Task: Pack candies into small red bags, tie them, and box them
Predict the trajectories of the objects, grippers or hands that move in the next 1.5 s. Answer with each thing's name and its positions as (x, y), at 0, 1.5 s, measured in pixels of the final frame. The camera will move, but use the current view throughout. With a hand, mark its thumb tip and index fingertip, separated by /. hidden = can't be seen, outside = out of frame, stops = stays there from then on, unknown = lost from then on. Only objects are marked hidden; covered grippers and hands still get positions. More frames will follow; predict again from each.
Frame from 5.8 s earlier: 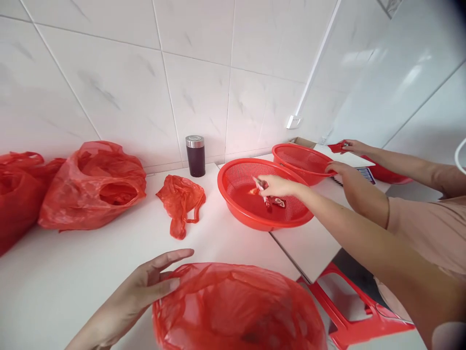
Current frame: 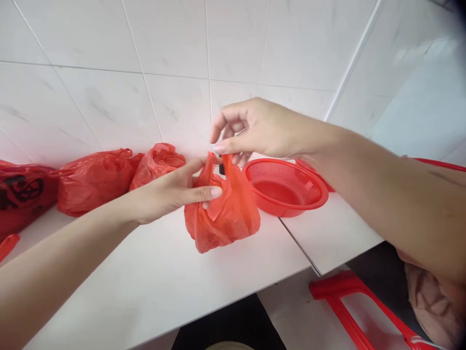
small red plastic bag: (222, 209) (192, 233)
left hand: (221, 190)/(225, 171) (181, 195)/(179, 210)
right hand: (214, 155)/(214, 149) (212, 188)/(224, 202)

